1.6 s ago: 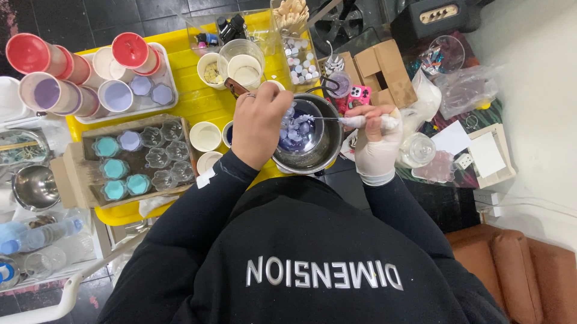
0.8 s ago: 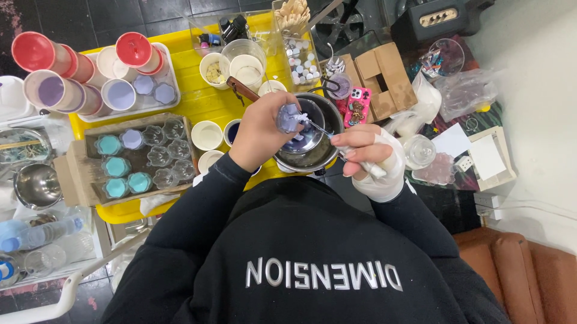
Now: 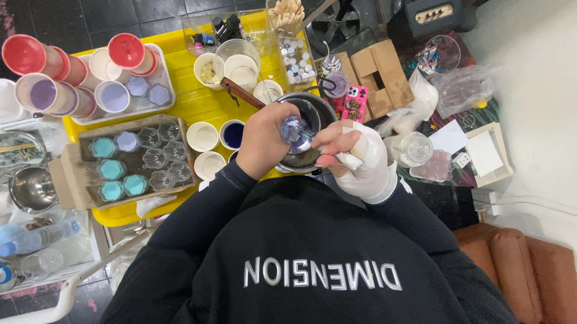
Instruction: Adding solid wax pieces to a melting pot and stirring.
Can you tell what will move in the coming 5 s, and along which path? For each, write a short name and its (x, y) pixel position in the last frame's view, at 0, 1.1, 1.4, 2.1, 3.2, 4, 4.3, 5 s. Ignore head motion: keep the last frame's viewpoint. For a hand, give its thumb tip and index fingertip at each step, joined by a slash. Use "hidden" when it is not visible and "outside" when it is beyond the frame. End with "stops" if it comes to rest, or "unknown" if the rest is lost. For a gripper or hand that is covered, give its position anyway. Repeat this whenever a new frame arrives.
small clear fluted glass: (290, 129) (287, 127) (285, 123) (285, 115) (282, 121) (285, 125) (286, 126) (287, 117)
thin metal spatula with white wrapped handle: (334, 151) (336, 129) (336, 125) (342, 136) (342, 145) (336, 142) (335, 138) (339, 134)
left hand: (295, 133)/(296, 117) (291, 131)/(294, 114) (287, 127)/(292, 111) (279, 113)/(288, 102) (292, 136)/(282, 107) (286, 133)/(292, 114) (285, 132)/(294, 115) (278, 111)/(288, 103)
right hand: (313, 163)/(332, 151) (334, 138)/(343, 126) (338, 130)/(346, 122) (357, 138)/(359, 132) (340, 169)/(354, 149) (333, 161)/(347, 148) (332, 154)/(346, 141) (338, 150)/(349, 138)

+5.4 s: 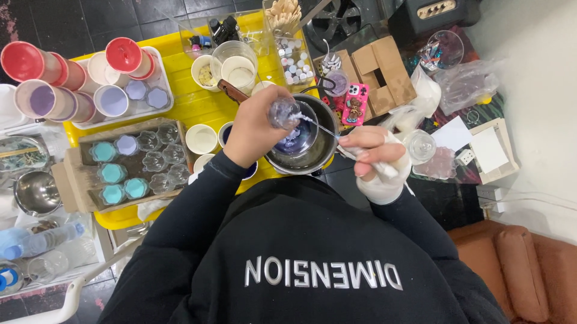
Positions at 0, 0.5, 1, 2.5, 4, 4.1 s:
small clear fluted glass: (283, 112) (284, 120) (285, 125) (286, 116) (289, 126) (289, 127)
thin metal spatula with white wrapped handle: (346, 143) (328, 156) (316, 157) (340, 141) (317, 155) (317, 154)
left hand: (295, 124)/(289, 98) (296, 127)/(289, 107) (298, 126)/(291, 111) (284, 112)/(293, 100) (290, 130)/(289, 114) (290, 129)/(290, 113)
right hand: (352, 170)/(367, 154) (317, 181)/(335, 167) (303, 185)/(320, 175) (348, 149)/(355, 147) (306, 180)/(318, 173) (307, 177)/(320, 169)

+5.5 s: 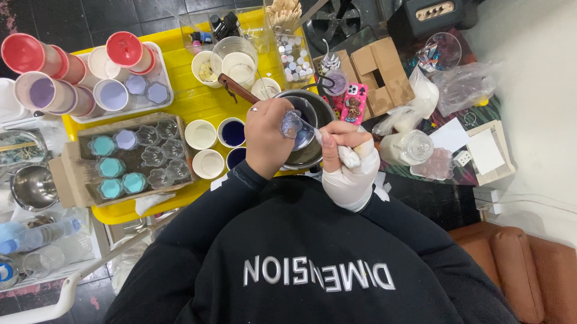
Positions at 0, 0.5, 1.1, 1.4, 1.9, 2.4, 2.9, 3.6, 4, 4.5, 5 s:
small clear fluted glass: (291, 124) (285, 123) (280, 120) (277, 123) (276, 127) (279, 134) (281, 130) (283, 134) (278, 128) (283, 127) (283, 130)
thin metal spatula with white wrapped handle: (326, 140) (326, 139) (322, 156) (310, 160) (301, 162) (315, 161) (329, 160) (308, 164) (312, 163) (317, 166) (310, 163)
left hand: (290, 124)/(290, 110) (285, 127)/(280, 109) (289, 123)/(273, 94) (299, 125)/(276, 106) (286, 128)/(276, 110) (290, 134)/(282, 118) (303, 129)/(283, 113) (300, 133)/(288, 118) (302, 130)/(283, 113) stops
right hand: (325, 139)/(334, 139) (328, 137)/(336, 139) (315, 169)/(333, 165) (298, 177)/(314, 176) (290, 178)/(302, 178) (300, 158)/(312, 157) (320, 163)/(334, 160) (299, 189)/(310, 183) (305, 193)/(318, 184) (305, 196)/(321, 188) (296, 189)/(310, 184)

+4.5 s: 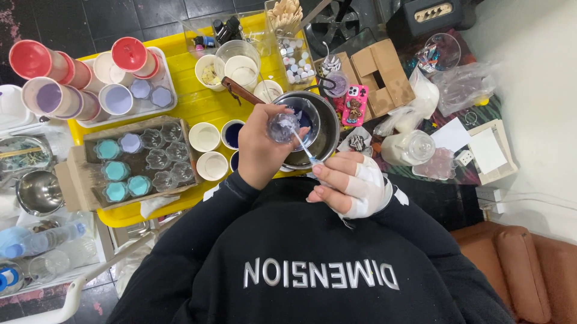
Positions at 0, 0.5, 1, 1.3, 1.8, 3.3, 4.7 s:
thin metal spatula with white wrapped handle: (317, 166) (310, 163) (321, 164) (318, 165) (312, 162) (325, 144) (313, 153)
left hand: (306, 131)/(282, 110) (304, 128)/(282, 113) (305, 132)/(282, 116) (303, 133)/(282, 102) (303, 134)/(289, 114) (286, 117)/(300, 108) (280, 111)/(298, 105)
right hand: (306, 196)/(321, 187) (296, 188)/(311, 183) (313, 192)/(329, 185) (306, 196)/(321, 188) (300, 190)/(313, 186) (320, 159)/(329, 155) (319, 170)/(312, 170)

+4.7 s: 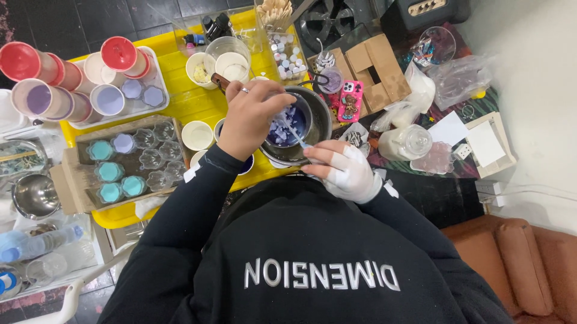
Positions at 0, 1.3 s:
small clear fluted glass: (279, 112) (254, 98)
thin metal spatula with white wrapped handle: (307, 149) (328, 140)
left hand: (274, 108)/(291, 101) (277, 110)/(250, 82)
right hand: (314, 166)/(306, 166) (326, 153)/(334, 146)

